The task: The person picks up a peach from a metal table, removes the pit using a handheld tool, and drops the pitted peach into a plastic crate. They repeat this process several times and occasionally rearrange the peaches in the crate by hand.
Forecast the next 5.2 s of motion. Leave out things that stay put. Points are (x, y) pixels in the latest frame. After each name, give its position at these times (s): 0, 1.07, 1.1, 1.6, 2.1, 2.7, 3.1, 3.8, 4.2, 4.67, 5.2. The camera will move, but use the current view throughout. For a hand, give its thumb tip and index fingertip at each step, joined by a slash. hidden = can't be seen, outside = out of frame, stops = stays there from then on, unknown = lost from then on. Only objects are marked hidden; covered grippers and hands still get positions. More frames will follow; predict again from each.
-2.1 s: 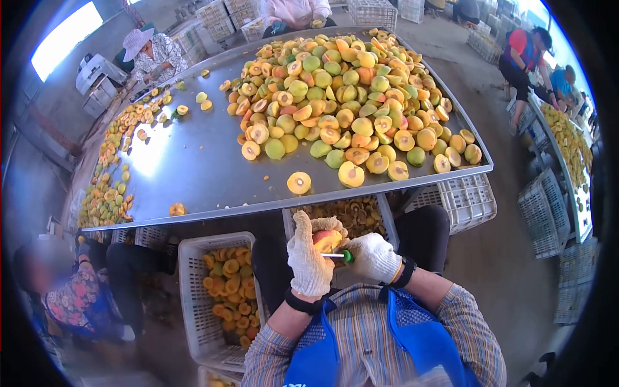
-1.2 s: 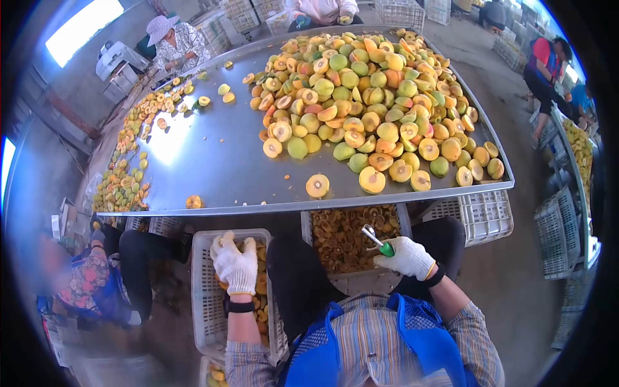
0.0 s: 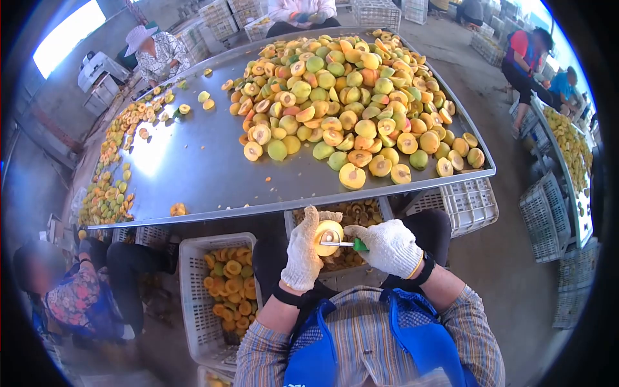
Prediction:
green-handled pitting tool: (356, 245) (347, 252) (348, 253) (352, 269) (370, 240) (379, 229) (406, 201) (386, 219) (381, 222) (372, 235) (367, 249)
yellow peach half: (328, 237) (331, 235) (333, 236) (339, 256) hidden hidden hidden hidden hidden hidden hidden
large yellow peach half: (352, 176) (352, 176) (352, 176) (352, 176) (352, 176) (357, 179) (368, 201) (377, 227) (376, 229) (358, 231) (327, 220)
left hand: (306, 209)/(335, 216) (293, 205)/(336, 219) (296, 203)/(337, 220) (336, 216)/(353, 251) (242, 237)/(231, 238) (364, 187)/(352, 174) (376, 212)/(373, 186) (372, 230)/(375, 217) (370, 228)/(367, 212) (344, 223)/(351, 207) (303, 200)/(329, 195)
right hand: (358, 248)/(353, 233) (348, 265)/(345, 256) (349, 263)/(347, 253) (339, 285)/(338, 276) (371, 245)/(373, 238) (377, 241)/(374, 234) (400, 196)/(380, 206) (380, 229)/(361, 217) (363, 242)/(360, 231) (361, 251)/(362, 238) (366, 256)/(357, 232)

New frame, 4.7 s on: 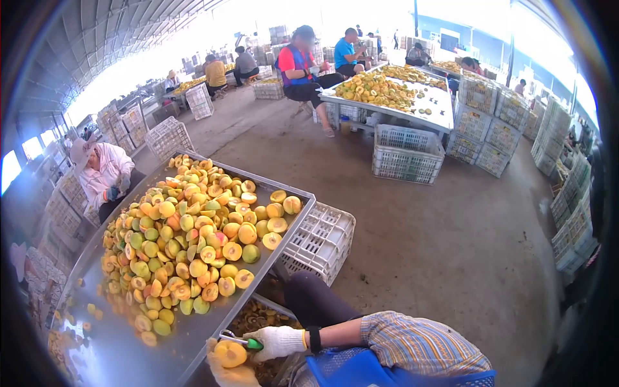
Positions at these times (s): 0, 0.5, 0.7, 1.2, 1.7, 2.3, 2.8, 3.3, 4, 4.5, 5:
green-handled pitting tool: (251, 342) (256, 353) (257, 347) (260, 346) (265, 348) (263, 349) (259, 360) (265, 368) (254, 354) (258, 361) (265, 366)
large yellow peach half: (230, 353) (209, 360) (206, 354) (219, 354) (228, 355) (226, 355) (221, 364) (224, 370) (219, 357) (225, 359) (221, 373)
left hand: (216, 356)/(215, 342) (186, 358)/(198, 343) (185, 355)/(199, 340) (200, 354)/(212, 339) (205, 350)/(221, 340) (204, 348)/(219, 340) (206, 355)/(221, 348) (213, 358)/(235, 357) (195, 351)/(214, 340) (212, 347)/(226, 342) (216, 360)/(233, 358)
right hand: (251, 359)/(249, 348) (259, 358)/(239, 349) (253, 356)/(239, 342) (261, 353)/(254, 344) (267, 352)/(267, 351) (268, 351)/(267, 350) (258, 370)/(254, 363) (263, 383)/(256, 380) (255, 365)/(262, 357) (257, 371)/(264, 365) (260, 377)/(252, 375)

